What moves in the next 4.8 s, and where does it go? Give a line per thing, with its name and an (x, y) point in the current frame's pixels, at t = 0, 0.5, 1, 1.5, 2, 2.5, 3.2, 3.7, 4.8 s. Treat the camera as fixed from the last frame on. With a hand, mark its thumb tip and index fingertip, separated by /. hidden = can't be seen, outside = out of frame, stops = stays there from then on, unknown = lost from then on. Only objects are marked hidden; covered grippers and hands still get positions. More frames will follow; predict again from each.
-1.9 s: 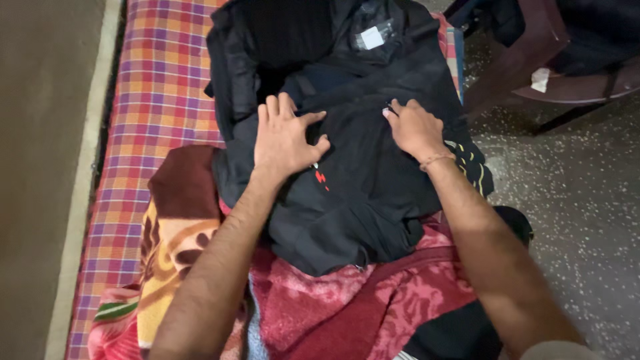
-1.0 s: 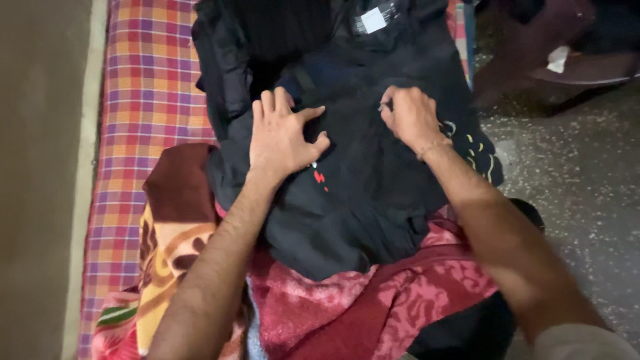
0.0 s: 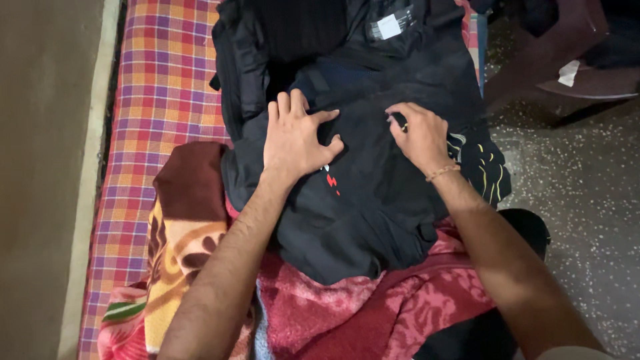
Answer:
black jacket with blue lining: (350, 125) (337, 128) (340, 124) (340, 124) (340, 124) (340, 124) (340, 124) (340, 124) (342, 116)
black cloth with yellow stripes: (484, 170) (474, 178) (485, 171) (486, 170) (486, 164) (484, 159) (482, 156) (486, 160) (461, 208)
left hand: (339, 140)/(334, 112) (376, 143)/(375, 109) (387, 143)/(382, 98) (385, 143)/(381, 97) (386, 142)/(380, 97) (385, 142)/(381, 97) (384, 141)/(380, 97) (387, 142)/(383, 96) (286, 127)/(295, 123)
right hand: (389, 120)/(388, 110) (393, 119)/(397, 111) (390, 123)/(392, 115) (385, 119)/(388, 111) (392, 112)/(393, 102) (389, 116)/(391, 107) (392, 118)/(392, 111) (397, 112)/(397, 107) (291, 133)/(293, 122)

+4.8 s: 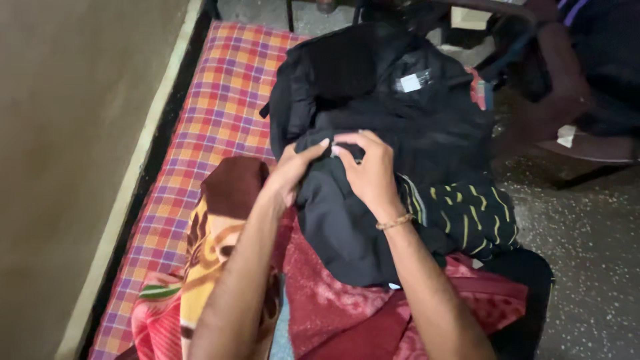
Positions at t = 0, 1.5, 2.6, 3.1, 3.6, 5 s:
black jacket with blue lining: (372, 140) (365, 134) (368, 129) (372, 130) (375, 131) (389, 135)
black cloth with yellow stripes: (467, 215) (455, 206) (455, 198) (458, 199) (465, 205) (485, 207)
left hand: (326, 141)/(332, 141) (310, 139)/(306, 146) (310, 139)/(309, 142) (313, 140)/(309, 143) (317, 142)/(312, 143) (341, 137)/(335, 149)
right hand: (335, 141)/(338, 132) (319, 159)/(324, 152) (341, 141)/(346, 136) (340, 141)/(348, 137) (343, 159)/(348, 155) (397, 224)/(387, 218)

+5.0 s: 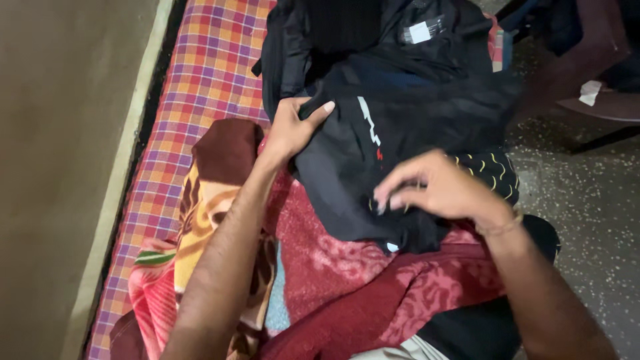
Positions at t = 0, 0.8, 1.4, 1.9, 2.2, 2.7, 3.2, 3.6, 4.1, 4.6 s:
black cloth with yellow stripes: (485, 177) (457, 191) (468, 194) (470, 191) (481, 193) (469, 188) (468, 190) (477, 197) (466, 200) (465, 194)
left hand: (330, 106)/(325, 120) (316, 101)/(306, 113) (340, 148)/(346, 119) (340, 159)/(329, 118) (336, 159)/(328, 122) (335, 158)/(327, 122) (332, 160)/(327, 124) (336, 159)/(330, 123) (331, 161)/(326, 125) (331, 162)/(323, 127)
right hand: (390, 199)/(379, 193) (321, 181)/(318, 185) (352, 204)/(335, 177) (358, 214)/(343, 171) (371, 179)/(371, 122) (368, 174)/(354, 122) (346, 195)/(338, 135) (356, 185)/(351, 134) (344, 203)/(333, 150) (351, 189)/(337, 138)

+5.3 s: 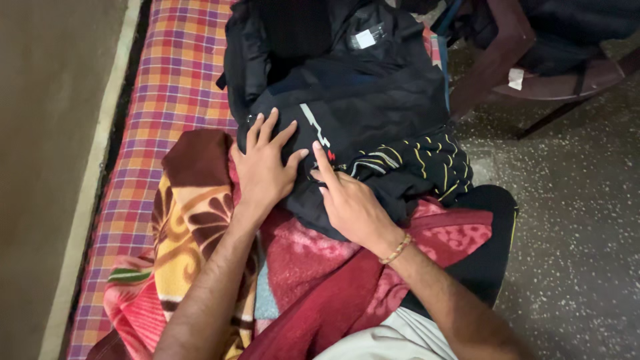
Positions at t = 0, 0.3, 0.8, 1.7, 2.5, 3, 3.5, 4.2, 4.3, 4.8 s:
black jacket with blue lining: (332, 102) (332, 102) (332, 102) (332, 102) (332, 102) (337, 107) (332, 112) (341, 116) (339, 118) (347, 117)
black cloth with yellow stripes: (425, 164) (427, 164) (416, 159) (388, 147) (394, 152) (424, 168) (408, 164) (393, 162) (390, 162) (378, 133)
left hand: (304, 154)/(293, 124) (302, 155)/(294, 124) (287, 150)/(276, 114) (286, 152)/(263, 115) (289, 147)/(264, 114) (265, 145)/(240, 130) (280, 169)/(284, 153) (245, 102)/(245, 113) (255, 102)/(246, 115) (246, 118)/(255, 124)
right hand: (322, 191)/(318, 142) (323, 191)/(322, 139) (312, 169)/(315, 119) (294, 144)/(287, 96) (290, 138)/(277, 89) (334, 160)/(338, 143) (298, 150)/(285, 129) (312, 205)/(302, 193) (310, 194)/(301, 175) (221, 83)/(215, 71)

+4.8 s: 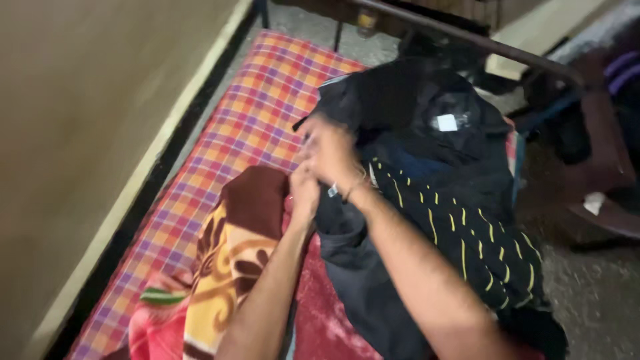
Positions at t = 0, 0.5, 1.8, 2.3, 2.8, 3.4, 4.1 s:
black jacket with blue lining: (405, 185) (404, 189) (412, 68) (359, 137) (353, 138) (360, 141) (388, 149)
black cloth with yellow stripes: (465, 240) (493, 229) (552, 277) (510, 266) (509, 263) (524, 270) (513, 308)
left hand: (312, 164)/(319, 172) (338, 158)/(334, 167) unknown
right hand: (311, 134)/(310, 122) (390, 244)/(377, 228) outside (516, 269)/(523, 264) (467, 264)/(457, 264) (462, 287)/(463, 273) (537, 279)/(552, 274)

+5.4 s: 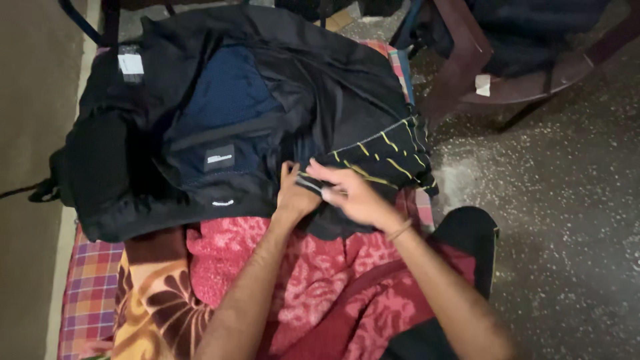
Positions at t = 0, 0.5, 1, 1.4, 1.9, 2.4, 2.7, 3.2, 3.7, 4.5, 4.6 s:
black jacket with blue lining: (240, 125) (237, 132) (237, 137) (235, 136) (237, 140) (235, 136) (247, 131) (251, 135) stops
black cloth with yellow stripes: (388, 160) (417, 150) (421, 147) (404, 147) (393, 172) (410, 175) (408, 209) (412, 197) (432, 166) (426, 175) (427, 174)
left hand: (334, 185)/(325, 177) (321, 166)/(310, 174) (317, 168)/(311, 173) (314, 165)/(309, 171) (312, 167)/(306, 170) (311, 168)/(301, 169) (343, 157)/(352, 131) (368, 132)/(364, 127) (363, 141)/(361, 141) (374, 140)/(366, 140) (374, 140)/(366, 140)
right hand: (329, 181)/(316, 155) (351, 140)/(364, 125) (353, 133)/(365, 112) (359, 185)/(356, 158) (353, 235)/(345, 204) (366, 217)/(382, 231) (395, 137)/(398, 128) (376, 137)/(383, 132) (387, 138)/(394, 132) (383, 140)/(391, 136) (384, 139)/(391, 138)

